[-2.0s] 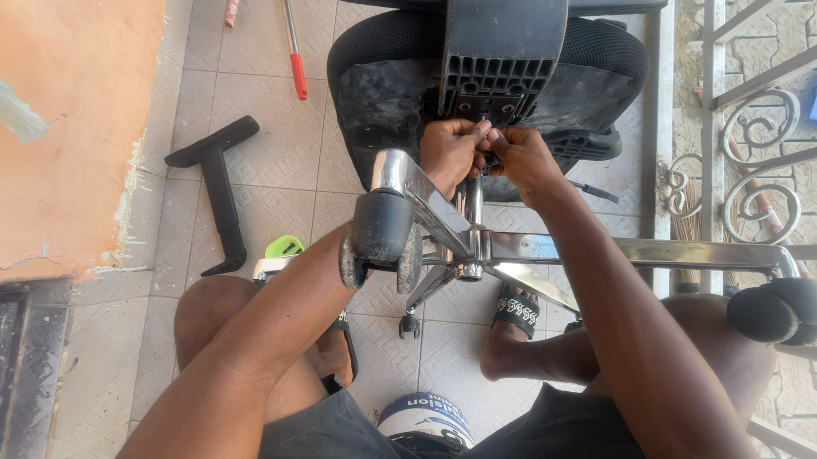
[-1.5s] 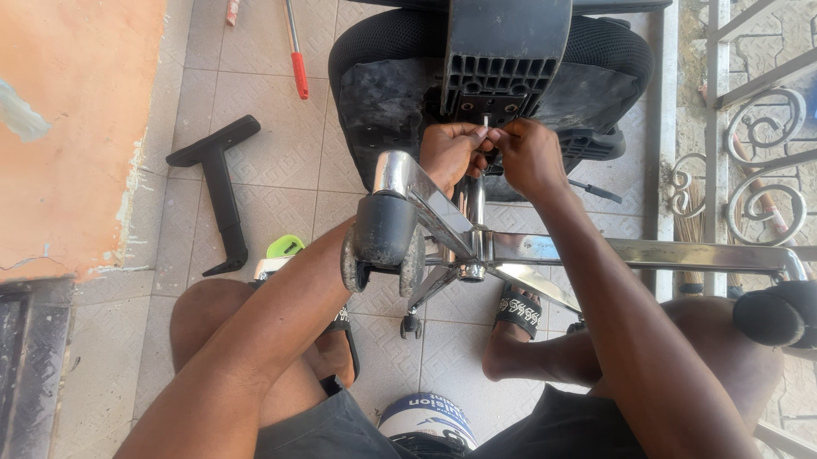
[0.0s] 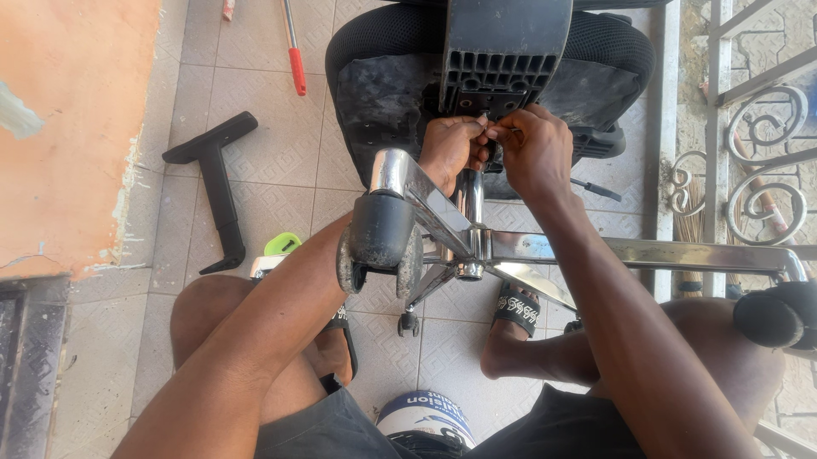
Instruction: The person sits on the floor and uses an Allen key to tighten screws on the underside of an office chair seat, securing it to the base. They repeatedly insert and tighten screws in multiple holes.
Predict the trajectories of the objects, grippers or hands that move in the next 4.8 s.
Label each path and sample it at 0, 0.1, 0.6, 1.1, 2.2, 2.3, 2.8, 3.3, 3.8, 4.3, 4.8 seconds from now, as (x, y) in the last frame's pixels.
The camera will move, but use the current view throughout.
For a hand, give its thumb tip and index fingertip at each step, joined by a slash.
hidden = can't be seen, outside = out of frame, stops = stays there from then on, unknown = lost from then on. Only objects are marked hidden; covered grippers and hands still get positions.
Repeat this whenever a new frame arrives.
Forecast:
left hand: (483, 117)/(489, 134) (485, 118)/(487, 134) (471, 104)/(447, 59) (476, 111)/(453, 66) (491, 142)/(451, 60) (490, 142)/(453, 61) (490, 132)/(450, 62) (491, 133)/(449, 62) (489, 134)/(451, 67) (489, 134)/(450, 66) (488, 119)/(456, 65)
right hand: (492, 129)/(503, 130) (490, 127)/(502, 128) (490, 122)/(500, 124) (489, 131)/(492, 135) (504, 129)/(493, 131) (504, 129)/(494, 131) (509, 128)/(497, 132) (502, 125)/(501, 130) (495, 132)/(503, 138) (494, 135)/(503, 140) (498, 123)/(513, 133)

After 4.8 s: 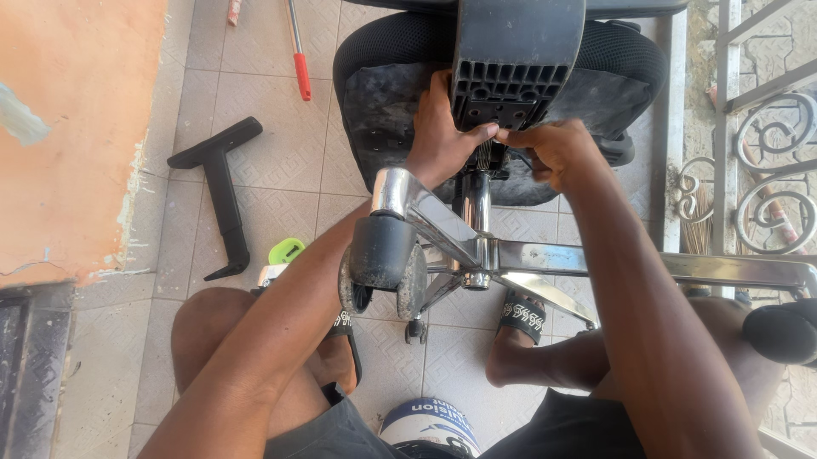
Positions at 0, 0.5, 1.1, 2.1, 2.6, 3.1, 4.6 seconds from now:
silver L-shaped Allen key: (499, 139) (518, 145) (526, 147) (526, 146) (503, 146) (501, 138) (509, 149)
left hand: (494, 131)/(462, 78) (490, 125)/(460, 80) (491, 108)/(465, 85) (491, 109)/(468, 81) (495, 111)/(472, 84) (494, 111)/(472, 81) (487, 119)/(464, 84)
right hand: (503, 134)/(518, 143) (500, 124)/(510, 145) (492, 133)/(515, 152) (493, 131)/(512, 149) (501, 137)/(518, 168) (496, 142)/(515, 170) (523, 147)/(518, 158)

